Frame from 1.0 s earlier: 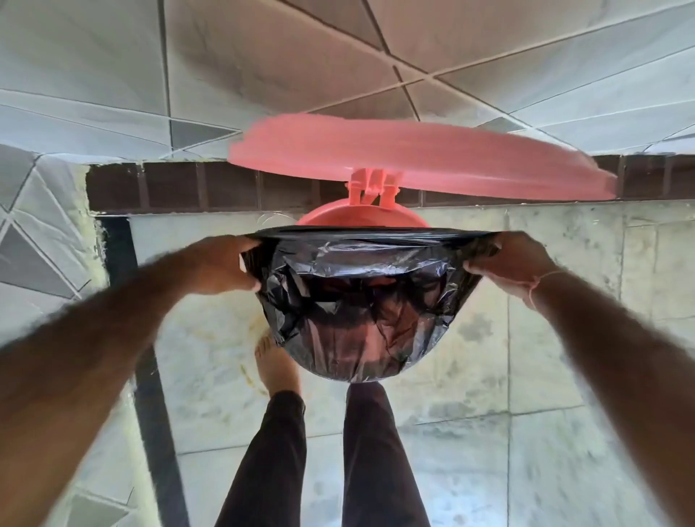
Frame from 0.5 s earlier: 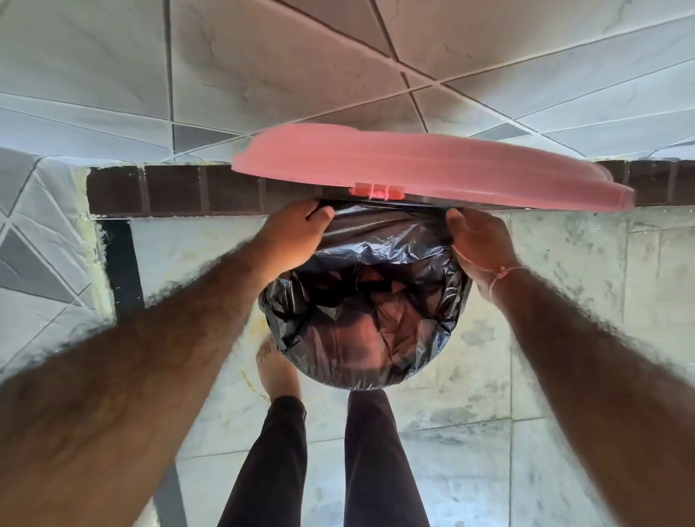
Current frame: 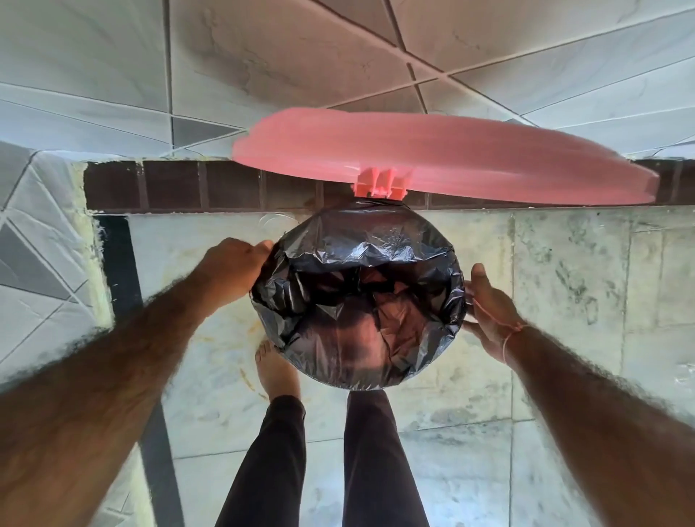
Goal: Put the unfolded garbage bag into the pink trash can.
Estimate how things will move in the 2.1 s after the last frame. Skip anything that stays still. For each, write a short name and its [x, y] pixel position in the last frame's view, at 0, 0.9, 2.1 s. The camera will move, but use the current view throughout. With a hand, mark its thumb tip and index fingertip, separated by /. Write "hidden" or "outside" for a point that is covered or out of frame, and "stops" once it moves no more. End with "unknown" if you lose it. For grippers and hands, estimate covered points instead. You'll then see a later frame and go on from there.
pink trash can lid: [434, 155] [434, 155] [367, 300]
left hand: [275, 242]/[262, 268] [360, 416]/[358, 397] [307, 333]/[306, 292]
right hand: [476, 263]/[442, 285] [395, 235]/[376, 223] [391, 342]/[389, 286]

